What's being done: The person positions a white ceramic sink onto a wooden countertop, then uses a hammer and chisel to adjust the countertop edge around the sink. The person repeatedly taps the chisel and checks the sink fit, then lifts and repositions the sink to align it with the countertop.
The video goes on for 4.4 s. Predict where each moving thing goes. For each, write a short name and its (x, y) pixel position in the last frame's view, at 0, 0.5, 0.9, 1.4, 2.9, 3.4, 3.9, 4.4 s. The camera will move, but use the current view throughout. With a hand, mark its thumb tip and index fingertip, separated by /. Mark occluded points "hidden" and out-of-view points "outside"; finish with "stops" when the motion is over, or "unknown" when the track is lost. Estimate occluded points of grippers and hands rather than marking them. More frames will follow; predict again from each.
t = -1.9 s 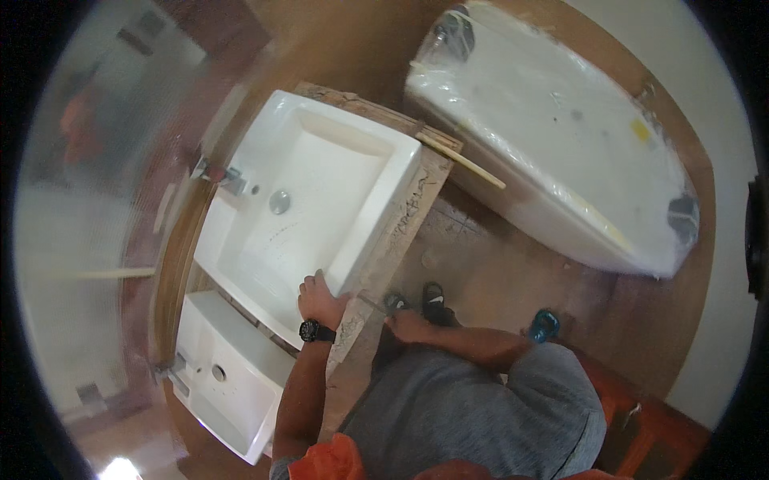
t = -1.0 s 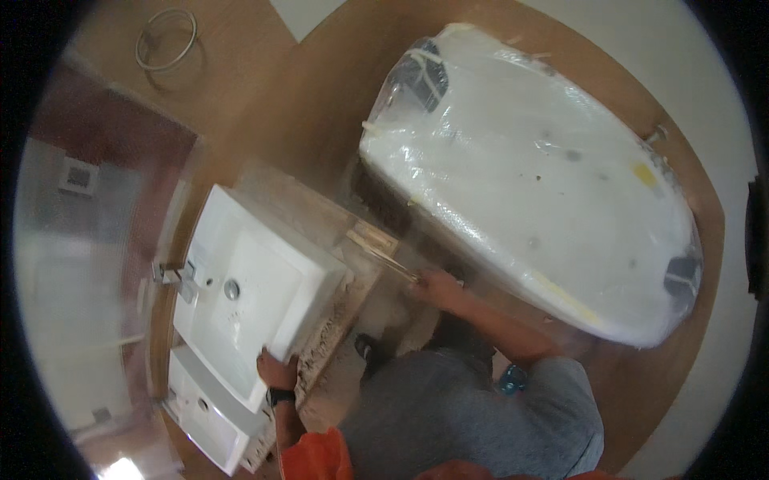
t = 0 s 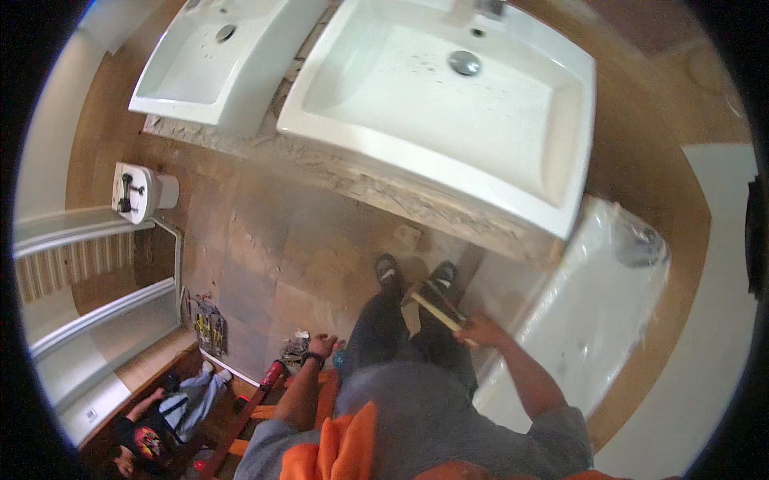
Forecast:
wooden-handled hammer: (437, 312) (346, 242) (350, 221) (350, 221) hidden hidden hidden hidden
thin metal chisel with dark and orange handle: (470, 314) (433, 303) (406, 293) (581, 274) (576, 169) (568, 157) (575, 148) (566, 154)
left hand: (337, 337)/(324, 334) (333, 379)/(328, 382) (336, 340)/(332, 338) (392, 201)/(381, 193) (555, 167)/(534, 150) (547, 167)/(529, 149) (555, 167)/(536, 151) (557, 169)/(538, 150)
right hand: (455, 336)/(460, 334) (356, 260)/(362, 257) (419, 309)/(427, 302) (579, 283)/(576, 280) (588, 185)/(589, 186) (579, 167)/(578, 167) (580, 159)/(580, 162) (578, 167)/(580, 168)

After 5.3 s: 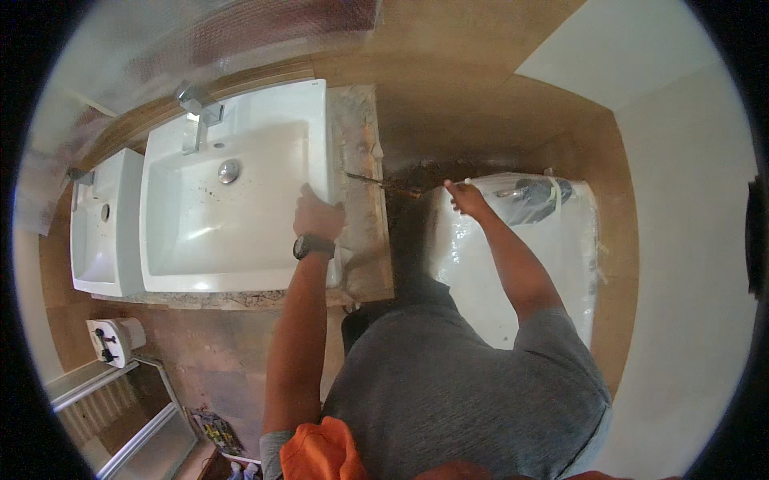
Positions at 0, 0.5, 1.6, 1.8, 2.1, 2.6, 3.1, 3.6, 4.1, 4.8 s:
thin metal chisel with dark and orange handle: (394, 186) hidden (395, 177) (396, 171) (397, 161) (399, 145) (382, 138) (392, 129) (374, 151) (371, 162)
left hand: (334, 204)/(310, 191) (332, 215)/(306, 197) (332, 209)/(307, 196) (332, 214)/(305, 198) (330, 214)/(307, 205) (324, 163)/(304, 167) (323, 160)/(298, 164) (323, 164)/(296, 167) (316, 167)/(296, 166) (320, 172)/(304, 167)
right hand: (443, 182)/(451, 192) (443, 173)/(456, 183) (408, 177)/(408, 166) (408, 166)/(412, 162) (418, 142)/(421, 138) (402, 142)/(408, 145) (388, 142)/(395, 147) (405, 136)/(413, 143) (388, 148)/(398, 154) (382, 163)/(393, 172)

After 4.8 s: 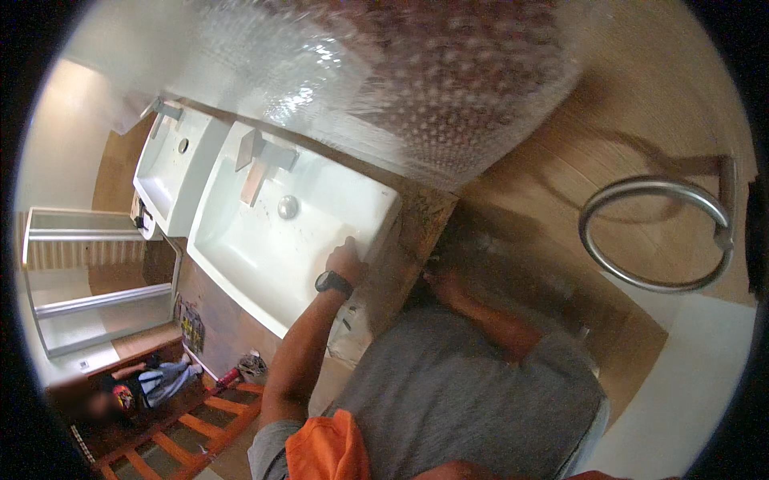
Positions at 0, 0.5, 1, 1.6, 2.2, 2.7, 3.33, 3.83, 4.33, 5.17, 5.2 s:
thin metal chisel with dark and orange handle: (419, 263) (420, 258) (419, 258) (422, 259) (431, 249) (428, 250) (428, 251) (433, 247) (429, 249) stops
right hand: (425, 273)/(433, 279) (425, 270)/(432, 272) (421, 267)/(432, 271) (426, 272)/(438, 277) (436, 257)/(447, 260) (434, 258)/(443, 258) (430, 258)/(441, 254) (435, 254)/(448, 258) (429, 254)/(445, 262) (439, 266)/(453, 271) (434, 264)/(447, 270)

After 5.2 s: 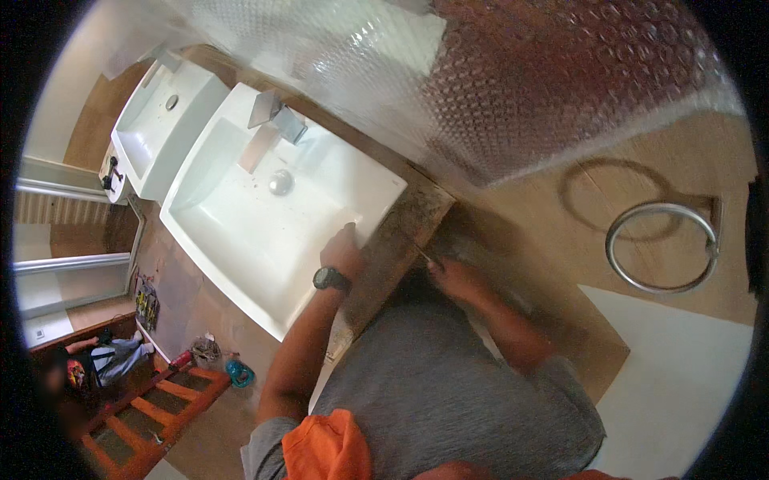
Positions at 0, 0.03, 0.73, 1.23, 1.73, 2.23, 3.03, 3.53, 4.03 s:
thin metal chisel with dark and orange handle: (422, 251) (419, 250) (423, 230) (425, 234) (419, 262) (438, 257) (469, 249) (498, 293) (497, 297)
left hand: (366, 248)/(351, 225) (365, 247)/(350, 225) (363, 241)/(349, 225) (363, 242)/(344, 225) (365, 243)/(343, 225) (357, 239)/(344, 220) (294, 441)/(304, 430) (374, 435)/(401, 438) (381, 346)/(391, 338)
right hand: (432, 264)/(442, 271) (428, 261)/(437, 269) (428, 244)/(444, 245) (433, 244)/(442, 249) (425, 260)/(432, 264) (444, 224)/(450, 218) (478, 264)/(490, 266) (504, 312)/(511, 311) (501, 316)/(508, 319)

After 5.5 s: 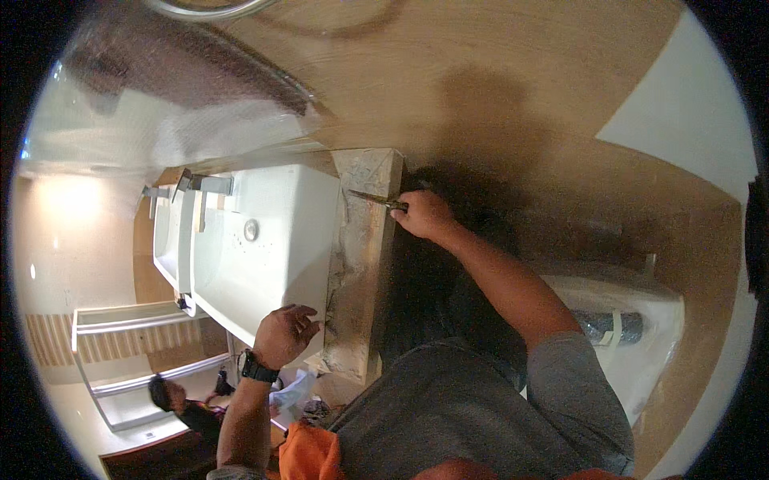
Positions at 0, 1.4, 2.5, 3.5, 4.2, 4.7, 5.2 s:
wooden-handled hammer: hidden (285, 428) (231, 391) (376, 259) (412, 215) (437, 223) (452, 231)
thin metal chisel with dark and orange handle: (381, 200) (385, 198) (376, 212) (372, 228) (374, 211) (376, 201) (384, 200)
left hand: (318, 327)/(312, 315) (280, 392)/(286, 392) (300, 389)/(294, 382) (329, 209)/(327, 242) (405, 245)/(404, 223) (397, 230)/(404, 214) (401, 219)/(407, 204)
right hand: (393, 214)/(402, 204) (410, 208)/(408, 191) (396, 234)/(396, 220) (394, 278)/(390, 258) (406, 241)/(406, 238) (434, 262)/(441, 256) (441, 268)/(445, 273)

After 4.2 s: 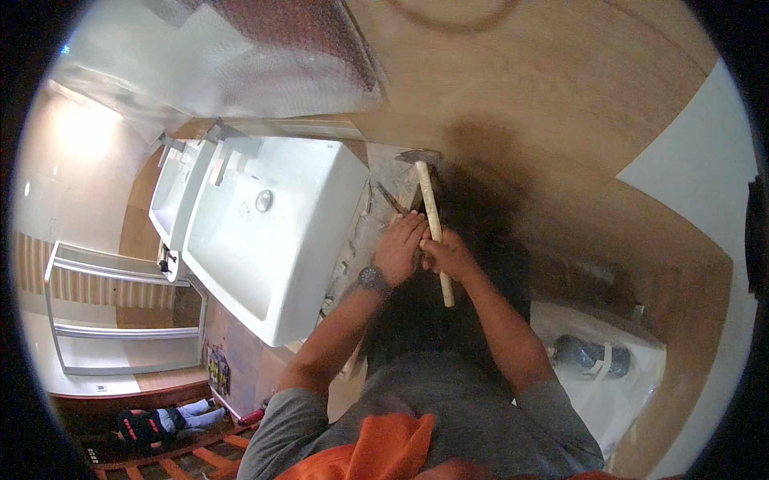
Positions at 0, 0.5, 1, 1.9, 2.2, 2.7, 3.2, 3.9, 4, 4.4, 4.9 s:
wooden-handled hammer: (433, 218) (458, 229) (471, 239) (457, 253) (481, 268) (449, 262) (474, 262) (474, 270) (451, 266) (458, 262) (451, 267)
thin metal chisel with dark and orange handle: (396, 206) (399, 198) (408, 199) (412, 190) stops
left hand: (418, 247)/(423, 224) (413, 231)/(423, 217) (420, 221)/(430, 206) (427, 206)/(434, 190) stops
right hand: (422, 242)/(422, 239) (448, 264)/(454, 262) (454, 272)/(455, 279) (435, 255)/(439, 278) (452, 258)/(450, 279) (427, 266)/(428, 281) (447, 257)/(446, 266) (452, 258)/(450, 267) (434, 265)/(435, 278) (438, 262)/(441, 275) (436, 265)/(440, 270)

